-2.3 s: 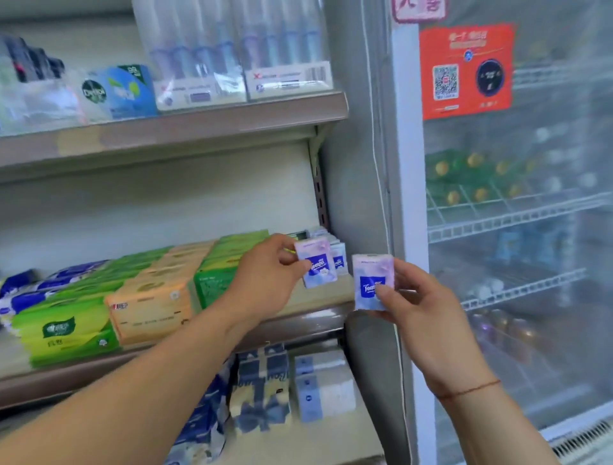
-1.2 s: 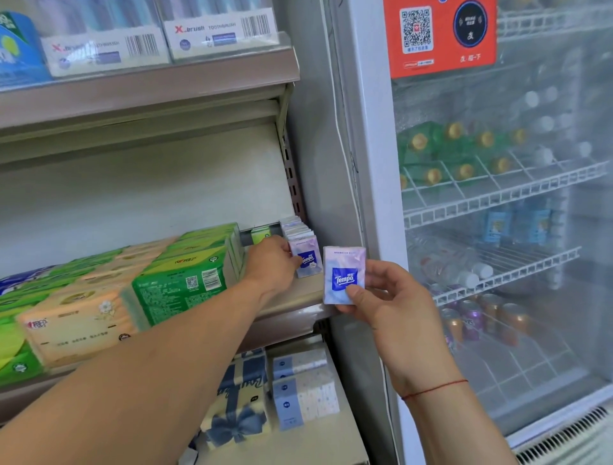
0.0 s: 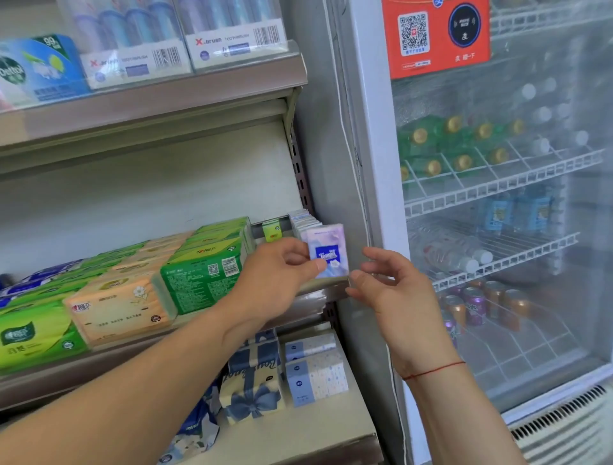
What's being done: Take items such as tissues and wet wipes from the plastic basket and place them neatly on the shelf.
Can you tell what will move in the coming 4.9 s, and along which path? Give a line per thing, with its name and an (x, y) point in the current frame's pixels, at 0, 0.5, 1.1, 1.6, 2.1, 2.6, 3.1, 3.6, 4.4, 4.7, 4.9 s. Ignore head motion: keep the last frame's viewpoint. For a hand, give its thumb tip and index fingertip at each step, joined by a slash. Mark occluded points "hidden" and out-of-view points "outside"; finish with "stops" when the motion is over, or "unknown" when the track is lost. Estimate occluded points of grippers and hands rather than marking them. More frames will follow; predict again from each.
lilac Tempo pocket tissue pack: hidden hidden hidden hidden outside outside outside outside outside (176, 366) (256, 266)
lilac Tempo pocket tissue pack: hidden hidden hidden hidden outside outside outside outside outside (277, 357) (322, 291)
left hand: (324, 263)/(319, 258) (318, 255)/(307, 256) (316, 259)/(305, 256) (309, 246)/(301, 244) outside outside outside outside outside (185, 356)/(178, 346) (254, 263)/(247, 249)
right hand: (355, 273)/(360, 251) (369, 269)/(365, 256) (365, 272)/(359, 261) (342, 278)/(336, 263) outside outside outside outside outside (286, 365)/(272, 328) (327, 302)/(329, 280)

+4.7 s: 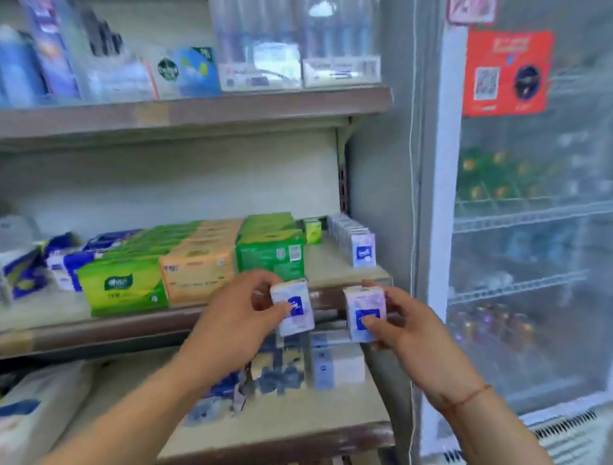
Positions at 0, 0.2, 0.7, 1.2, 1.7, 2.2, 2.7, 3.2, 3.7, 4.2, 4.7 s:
lilac Tempo pocket tissue pack: (292, 307) (347, 243) (375, 242) (374, 241) (388, 233) hidden hidden hidden hidden hidden hidden
lilac Tempo pocket tissue pack: (366, 314) (401, 270) (422, 257) (409, 260) (411, 263) (386, 236) (376, 245) stops
left hand: (289, 303)/(285, 295) (341, 241)/(338, 229) (370, 240)/(359, 229) (370, 238)/(358, 226) (408, 248)/(399, 252) (386, 240)/(373, 231) (372, 250)/(363, 245) (376, 249)/(362, 245) (358, 247)/(353, 245) outside outside
right hand: (366, 323)/(358, 293) (401, 280)/(405, 263) (422, 265)/(426, 252) (411, 269)/(414, 255) (414, 274)/(415, 258) (421, 272)/(425, 257) (416, 274)/(418, 260) (413, 273)/(416, 261) (405, 277)/(403, 264) (284, 457)/(278, 455) outside

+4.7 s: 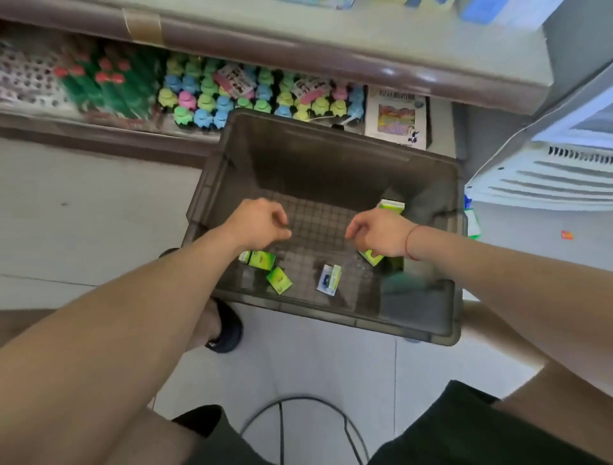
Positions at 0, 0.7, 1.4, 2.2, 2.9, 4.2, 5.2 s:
green pocket tissue pack: (262, 260) (278, 249) (291, 239) hidden hidden outside hidden
green pocket tissue pack: (334, 278) (329, 265) (324, 252) hidden hidden hidden hidden
left hand: (293, 235)/(286, 227) (270, 261)/(276, 252) (293, 242)/(289, 230) unknown
right hand: (362, 240)/(350, 243) (316, 282)/(309, 283) (326, 257)/(315, 248) unknown

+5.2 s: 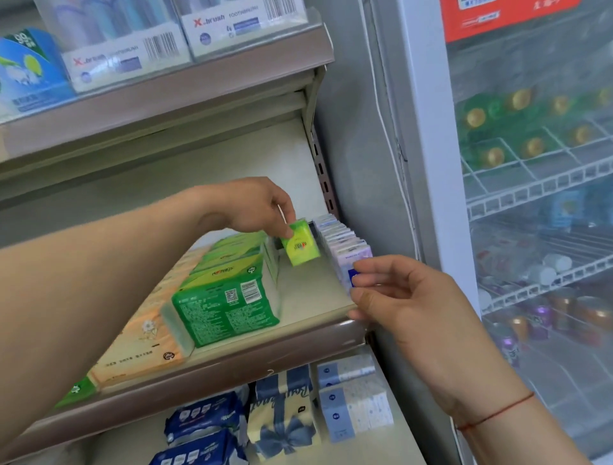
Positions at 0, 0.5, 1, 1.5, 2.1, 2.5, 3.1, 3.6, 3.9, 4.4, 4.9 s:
green pocket tissue pack: (300, 243) (299, 254) (300, 254) (286, 260) hidden hidden hidden hidden hidden hidden hidden
left hand: (293, 237)/(292, 226) (294, 249)/(290, 237) (294, 250)/(292, 238) (270, 226)/(266, 220) outside outside outside outside outside outside outside
right hand: (356, 295)/(355, 272) (358, 285)/(356, 270) (349, 290)/(346, 277) (316, 311)/(310, 298) outside outside outside outside outside outside outside

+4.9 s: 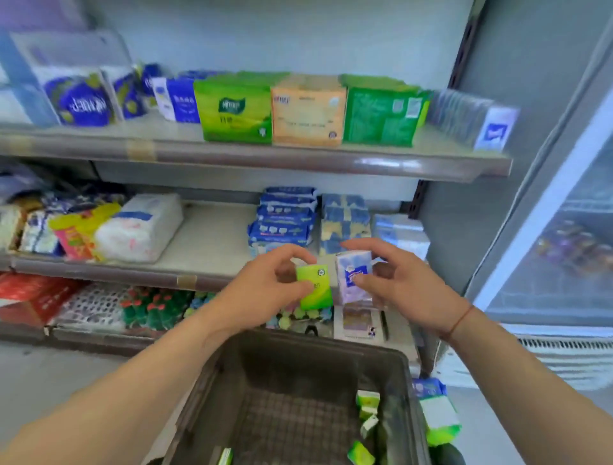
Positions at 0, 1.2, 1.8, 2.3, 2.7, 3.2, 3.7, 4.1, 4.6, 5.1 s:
green pocket tissue pack: (314, 286) (508, 82) (465, 72) (433, 91) (431, 93) (484, 75) stops
lilac Tempo pocket tissue pack: (354, 276) outside (593, 81) (555, 86) (549, 88) (561, 91) (595, 110) (551, 90) (542, 103) (544, 104)
left hand: (312, 287)/(316, 266) (513, 74)/(519, 56) (469, 62)/(462, 53) (437, 83)/(437, 71) (435, 84)/(436, 73) (561, 20)/(528, 48) (555, 107)/(556, 95) (533, 83)/(534, 73) (528, 97)/(526, 84) (527, 100)/(531, 77)
right hand: (355, 277)/(343, 247) (592, 121)/outside (556, 112)/(575, 82) (529, 110)/(544, 86) (526, 110)/(538, 87) (537, 118)/(547, 94) (565, 135)/(581, 112) (579, 130)/(592, 116) (573, 130)/(586, 114) (570, 131)/(579, 116)

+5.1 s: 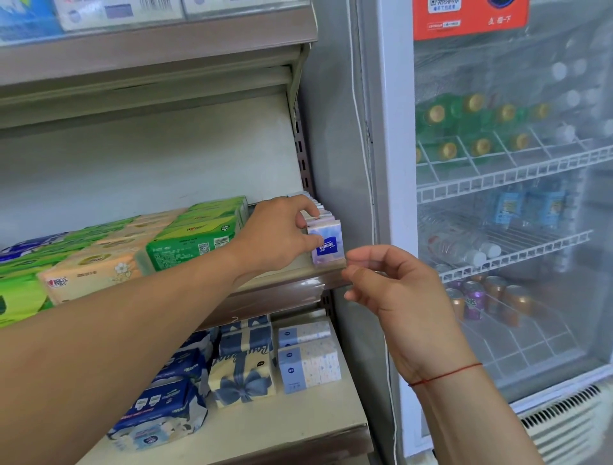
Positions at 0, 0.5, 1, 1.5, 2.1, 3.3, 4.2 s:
lilac Tempo pocket tissue pack: (327, 244) (328, 245) (319, 235) (315, 215) (322, 244) stops
left hand: (320, 237)/(317, 215) (318, 243)/(313, 235) (312, 217)/(315, 211) (306, 202)/(310, 185) (325, 226)/(333, 213) (325, 235)/(323, 218) (332, 239)/(326, 219)
right hand: (350, 272)/(349, 259) (356, 270)/(362, 243) (337, 259)/(344, 216) (351, 258)/(352, 239) (348, 263)/(342, 247) (356, 262)/(350, 244) (350, 262)/(345, 248)

